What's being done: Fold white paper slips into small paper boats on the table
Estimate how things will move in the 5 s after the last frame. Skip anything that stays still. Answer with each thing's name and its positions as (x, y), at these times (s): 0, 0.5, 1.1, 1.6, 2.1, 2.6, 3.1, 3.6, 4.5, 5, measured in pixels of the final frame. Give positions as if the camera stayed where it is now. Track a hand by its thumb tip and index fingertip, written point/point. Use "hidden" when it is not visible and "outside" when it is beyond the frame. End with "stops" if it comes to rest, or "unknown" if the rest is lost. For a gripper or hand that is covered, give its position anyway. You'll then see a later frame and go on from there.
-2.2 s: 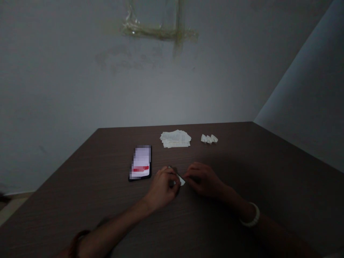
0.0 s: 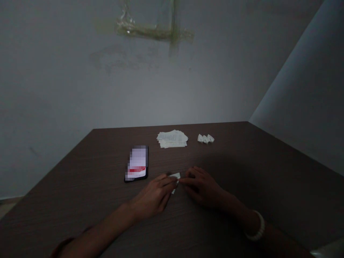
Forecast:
folded white paper slip: (176, 177) (175, 176) (175, 177) (175, 180) (172, 183) (172, 184) (172, 185) (171, 186) (172, 185) (172, 178)
left hand: (172, 191)/(180, 192) (171, 193)/(181, 194) (168, 196)/(178, 195) (166, 192)/(178, 191) (162, 180)/(169, 177) (165, 180)/(169, 185) (162, 187)/(168, 189) (163, 193)/(167, 192) (166, 185)/(169, 182) (163, 182)/(167, 182)
right hand: (186, 188)/(180, 183) (187, 189)/(179, 182) (187, 188)/(179, 182) (187, 180)/(183, 170) (182, 180)/(180, 177) (181, 180)/(179, 181) (186, 184)/(180, 184) (177, 184)/(176, 183) (181, 184)/(183, 181) (181, 179)/(181, 179)

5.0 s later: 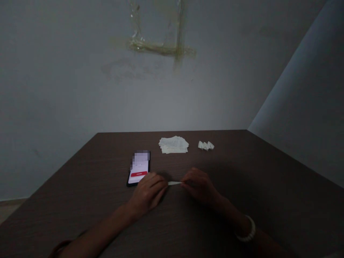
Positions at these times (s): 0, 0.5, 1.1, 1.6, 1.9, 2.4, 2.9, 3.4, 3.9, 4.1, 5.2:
folded white paper slip: (174, 183) (173, 185) (174, 185) (173, 185) (173, 186) (173, 188) (174, 191) stops
left hand: (165, 187)/(168, 187) (166, 192)/(170, 194) (167, 189)/(168, 192) (165, 190)/(166, 193) (165, 190)/(167, 192) (166, 191)/(169, 185) (164, 189)/(166, 191) (164, 188)/(168, 189) (166, 187)/(167, 189) (166, 187)/(168, 192) (165, 193)/(166, 195)
right hand: (182, 185)/(182, 184) (184, 192)/(174, 192) (182, 192)/(187, 194) (181, 189)/(186, 190) (177, 190)/(173, 179) (180, 192)/(177, 182) (178, 189)/(178, 185) (180, 191)/(173, 191) stops

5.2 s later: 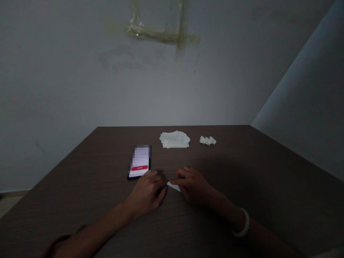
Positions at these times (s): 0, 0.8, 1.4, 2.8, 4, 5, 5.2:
folded white paper slip: (174, 186) (175, 187) (175, 187) (176, 187) (172, 185) (176, 179) (176, 181)
left hand: (165, 187)/(167, 189) (166, 188)/(165, 193) (167, 189)/(164, 193) (167, 189)/(167, 191) (168, 198)/(172, 186) (167, 189)/(171, 186) (168, 188)/(170, 190)
right hand: (180, 185)/(172, 186) (180, 185)/(172, 185) (180, 185)/(172, 184) (180, 186)/(172, 184) (182, 189)/(180, 187) (182, 184)/(183, 182) (181, 187)/(184, 184)

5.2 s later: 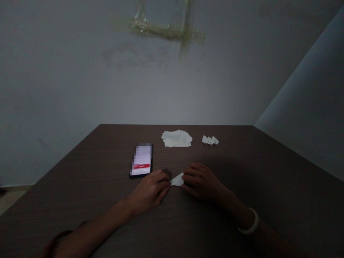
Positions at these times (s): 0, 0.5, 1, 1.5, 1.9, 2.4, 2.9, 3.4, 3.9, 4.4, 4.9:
right hand: (183, 187)/(186, 183) (182, 185)/(182, 186) (183, 188)/(177, 186) (183, 188)/(174, 188) (184, 191)/(174, 190) (185, 191)/(173, 189) (184, 191)/(173, 189) (183, 189)/(173, 188) (184, 188)/(172, 187) (187, 178)/(179, 170) (187, 179)/(185, 179)

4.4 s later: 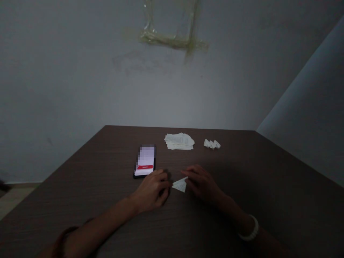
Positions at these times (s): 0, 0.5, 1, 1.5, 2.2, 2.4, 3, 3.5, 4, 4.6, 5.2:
folded white paper slip: (181, 185) (179, 186) (178, 187) (178, 182) (178, 178) (177, 178) (174, 175) (175, 179) (177, 184) stops
left hand: (167, 189)/(173, 190) (170, 186)/(171, 186) (170, 186)/(171, 186) (170, 182)/(170, 183) (168, 178)/(172, 177) (169, 179)/(173, 178) (166, 176)/(171, 170) (170, 177)/(174, 170) (171, 180)/(176, 174) (171, 184)/(179, 182) (171, 184)/(177, 184)
right hand: (188, 180)/(181, 172) (189, 181)/(187, 181) (189, 181)/(188, 181) (190, 178)/(189, 178) (189, 179)/(187, 180) (189, 180)/(187, 179) (182, 185)/(179, 170) (181, 187)/(175, 177) (181, 182)/(178, 179) (183, 184)/(180, 183) (184, 187)/(181, 185)

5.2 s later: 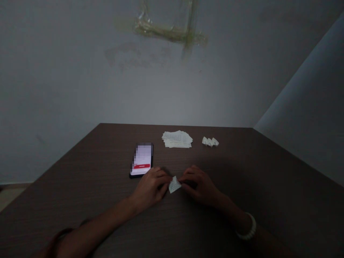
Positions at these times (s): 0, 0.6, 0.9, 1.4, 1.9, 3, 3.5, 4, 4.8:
folded white paper slip: (174, 185) (174, 188) (176, 188) (178, 178) (178, 179) (176, 185) (177, 188) (176, 190) (174, 188)
left hand: (169, 183)/(175, 183) (170, 182)/(174, 184) (171, 183)/(176, 184) (172, 185)/(176, 177) (172, 181)/(175, 182) (173, 182)/(171, 190) (173, 183)/(172, 191) (170, 184)/(167, 191) (172, 191)/(168, 188)
right hand: (182, 186)/(179, 184) (179, 185)/(180, 186) (180, 187)/(180, 184) (182, 180)/(182, 179) (181, 184)/(179, 175) (177, 184)/(179, 183) (177, 182)/(179, 186) (177, 185)/(180, 185) (179, 186)/(176, 186)

